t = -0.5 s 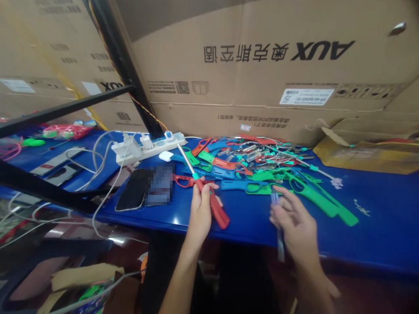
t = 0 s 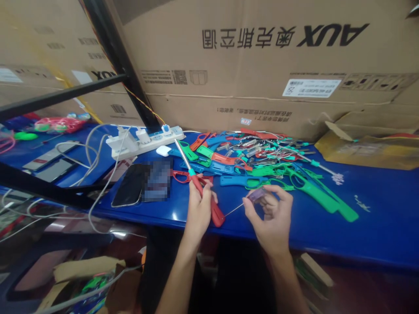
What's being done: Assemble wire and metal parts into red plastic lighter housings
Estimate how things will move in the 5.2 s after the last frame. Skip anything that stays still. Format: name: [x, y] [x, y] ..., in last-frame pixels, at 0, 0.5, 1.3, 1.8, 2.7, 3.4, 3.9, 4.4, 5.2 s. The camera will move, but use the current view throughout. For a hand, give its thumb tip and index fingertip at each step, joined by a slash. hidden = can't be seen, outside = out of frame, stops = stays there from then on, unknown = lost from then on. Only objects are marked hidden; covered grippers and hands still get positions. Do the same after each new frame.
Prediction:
right hand: [246, 201]/[264, 188] [245, 202]/[262, 188] [253, 208]/[265, 198] [261, 210]/[265, 201] [259, 201]/[262, 188] [258, 204]/[263, 187] [262, 204]/[260, 185] [255, 206]/[258, 188] [259, 206]/[257, 189]

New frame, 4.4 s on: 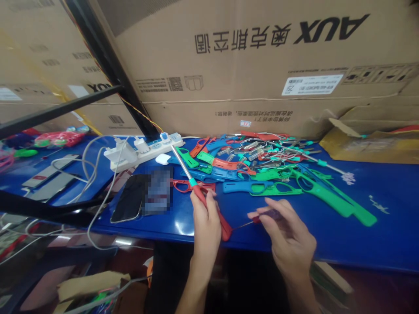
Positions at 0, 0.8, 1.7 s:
right hand: [263, 216]/[265, 197] [267, 216]/[264, 198] [267, 219]/[273, 216]

